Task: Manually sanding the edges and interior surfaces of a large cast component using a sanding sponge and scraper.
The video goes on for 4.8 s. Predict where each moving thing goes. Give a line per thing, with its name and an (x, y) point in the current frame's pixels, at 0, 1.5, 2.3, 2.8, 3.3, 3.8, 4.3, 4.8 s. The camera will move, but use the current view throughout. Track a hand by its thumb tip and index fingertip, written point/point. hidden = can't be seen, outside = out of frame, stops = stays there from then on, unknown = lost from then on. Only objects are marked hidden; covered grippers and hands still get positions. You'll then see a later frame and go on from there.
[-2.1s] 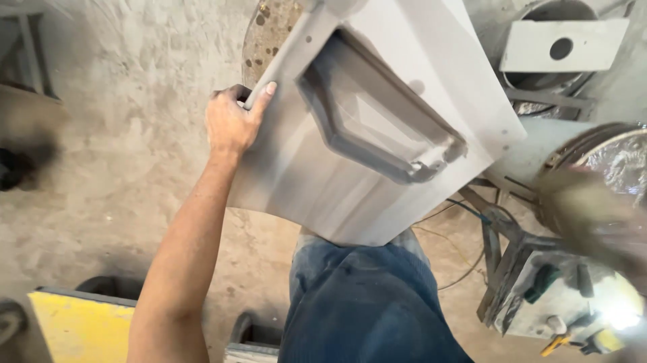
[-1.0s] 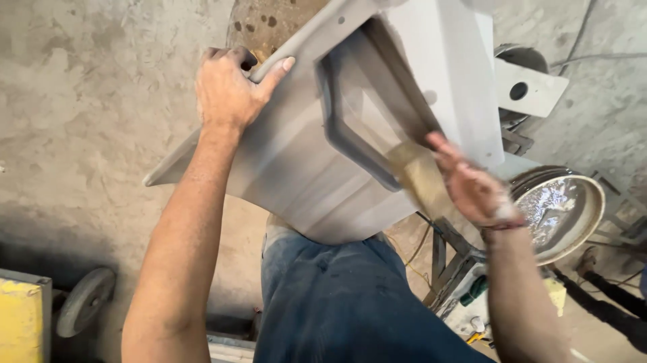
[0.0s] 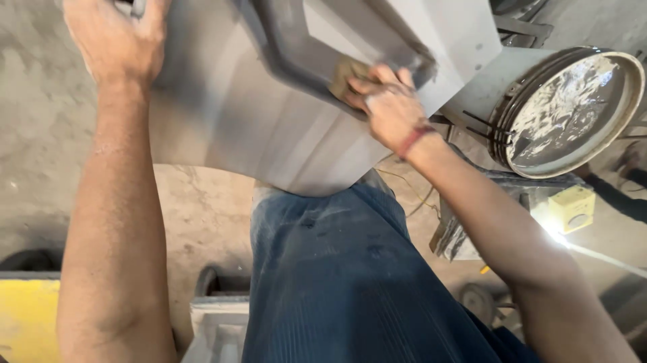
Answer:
large grey cast component: hidden (290, 28) (256, 25) (245, 16) (234, 25) (234, 37) (240, 35) (242, 9)
olive-brown sanding sponge: (351, 81) (620, 126) (367, 92) (390, 83) (461, 122) (385, 68) (382, 58) (586, 109)
right hand: (371, 102)/(344, 94) (602, 125)/(630, 116) (376, 106)/(381, 99) (375, 112)/(396, 107) (496, 114)/(482, 68) (395, 91)/(392, 69) (387, 81)/(388, 58) (583, 112)/(607, 95)

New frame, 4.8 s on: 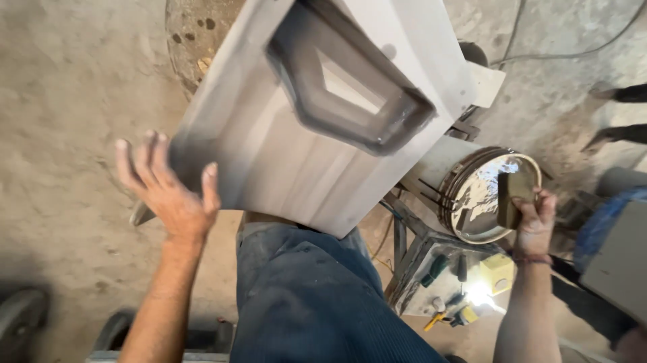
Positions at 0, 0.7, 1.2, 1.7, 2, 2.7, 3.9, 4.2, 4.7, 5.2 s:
large grey cast component: (323, 101) (353, 112) (297, 104) (268, 108) (263, 90) (276, 95) (292, 109) (280, 91) (303, 115) (259, 72)
olive-brown sanding sponge: (516, 197) (476, 193) (435, 170) (371, 136) (413, 174) (355, 160) (369, 131) (484, 197) (494, 198) (503, 198)
left hand: (215, 163)/(166, 138) (257, 209)/(220, 194) (186, 111)/(141, 81) (173, 111)/(119, 71) (167, 107)/(119, 65) (177, 104)/(134, 65) (176, 81)/(127, 43) (142, 114)/(72, 75) (246, 276)/(218, 261) (143, 60)/(47, 2)
right hand: (515, 199)/(527, 190) (467, 196)/(480, 188) (448, 190)/(458, 163) (388, 161)/(386, 135) (411, 177)/(430, 145) (344, 173)/(361, 173) (385, 162)/(383, 165) (484, 204)/(500, 183) (440, 209)/(432, 198) (486, 203)/(491, 193)

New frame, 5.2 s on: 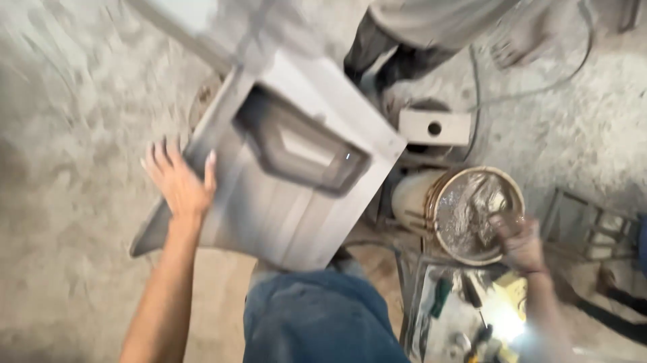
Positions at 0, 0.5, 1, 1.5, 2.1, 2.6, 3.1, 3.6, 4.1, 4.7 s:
large grey cast component: (278, 156) (270, 174) (254, 163) (251, 139) (248, 126) (258, 131) (261, 134) (301, 117) (301, 117) (257, 111)
olive-brown sanding sponge: (502, 228) (347, 195) (375, 218) (354, 172) (339, 201) (316, 187) (368, 170) hidden hidden (335, 142)
left hand: (215, 160)/(176, 141) (209, 155)/(180, 141) (197, 159)/(183, 139) (206, 149)/(190, 132) (207, 142)/(188, 120) (211, 133)/(191, 114) (197, 151)/(169, 126) (304, 247)/(293, 229) (272, 202)/(251, 188) (201, 92)/(162, 75)
right hand: (488, 235)/(491, 225) (353, 206)/(353, 193) (378, 229)/(386, 208) (344, 189)/(362, 174) (359, 208)/(348, 202) (330, 194)/(320, 178) (377, 189)/(371, 174) (440, 213)/(443, 199) (446, 211)/(452, 204) (354, 157)/(346, 138)

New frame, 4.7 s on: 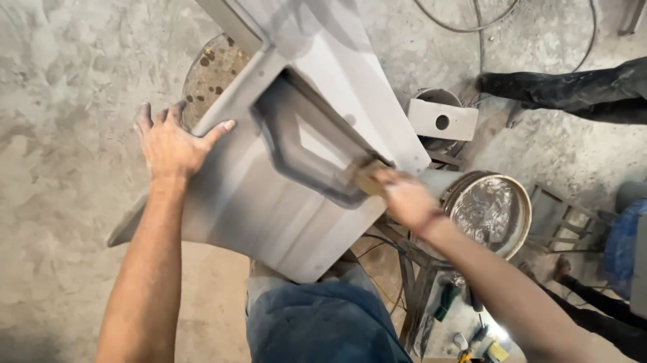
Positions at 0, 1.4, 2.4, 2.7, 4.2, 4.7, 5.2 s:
large grey cast component: (298, 151) (308, 161) (307, 165) (291, 153) (332, 186) stops
olive-brown sanding sponge: (371, 176) (408, 181) (477, 201) (424, 162) hidden hidden hidden
work light with yellow-taped handle: (497, 341) (497, 341) (497, 341) (497, 341) (554, 362) outside outside
yellow-handled paintbrush: (470, 351) (470, 351) (470, 351) (470, 351) (470, 351) outside outside
left hand: (233, 127)/(185, 104) (239, 137)/(202, 131) (252, 147)/(192, 127) (274, 273)/(252, 276) outside outside outside
right hand: (393, 194)/(383, 172) (407, 210)/(402, 191) (503, 200)/(495, 183) (417, 182)/(423, 168) outside outside outside

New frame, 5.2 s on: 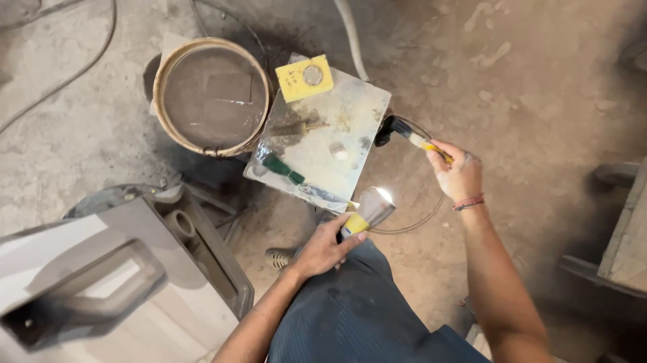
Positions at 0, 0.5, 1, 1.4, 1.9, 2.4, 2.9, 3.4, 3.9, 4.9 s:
work light with yellow-taped handle: (367, 214) (349, 226) (144, 310) (94, 349) (113, 344) (133, 331) (203, 289) (195, 287) outside outside
yellow-handled paintbrush: (419, 139) (396, 133) (301, 179) (75, 255) (122, 268) (279, 127) (373, 134) stops
air hose with blue nozzle: hidden hidden hidden hidden hidden hidden (277, 179) (281, 181) (249, 287) (298, 250)
left hand: (364, 235)/(360, 216) (341, 247)/(334, 224) (134, 325)/(161, 311) (95, 356)/(123, 341) (109, 354)/(138, 339) (127, 346)/(147, 333) (205, 296)/(211, 290) (210, 306)/(184, 293) outside/(156, 354) outside
right hand: (428, 152)/(432, 142) (398, 139)/(398, 131) (280, 204)/(277, 185) (66, 271)/(67, 263) (109, 283)/(127, 273) (295, 152)/(295, 139) (289, 196)/(286, 183) (266, 196)/(276, 180) (257, 298)/(241, 303) (304, 264)/(300, 259)

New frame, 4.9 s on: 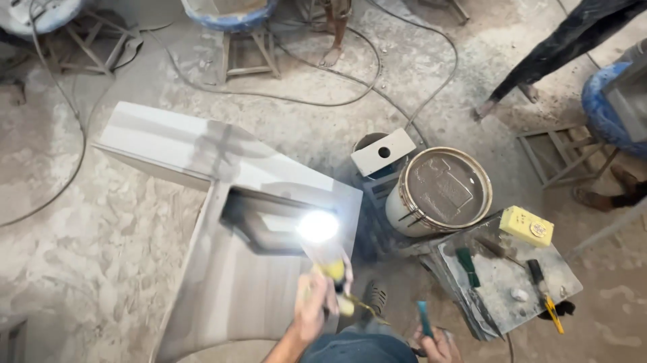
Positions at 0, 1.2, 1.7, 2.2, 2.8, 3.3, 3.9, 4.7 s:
work light with yellow-taped handle: (326, 250) (353, 277) (333, 292) (297, 262) (302, 252) (290, 252) (290, 251) (343, 249)
air hose with blue nozzle: (426, 321) (394, 292) (366, 294) (312, 207) (331, 205) (322, 222) (315, 223) (413, 305)
left hand: (326, 280)/(341, 281) (377, 307)/(375, 299) (359, 304)/(356, 300) (310, 274)/(319, 281) (310, 266)/(322, 274) (296, 264)/(308, 280) (295, 265)/(306, 280) (338, 261)/(361, 265)
right hand: (424, 336)/(420, 330) (397, 303)/(400, 273) (360, 285)/(361, 283) (311, 200)/(311, 199) (333, 208)/(332, 201) (324, 216)/(325, 215) (320, 223)/(319, 220) (406, 306)/(410, 311)

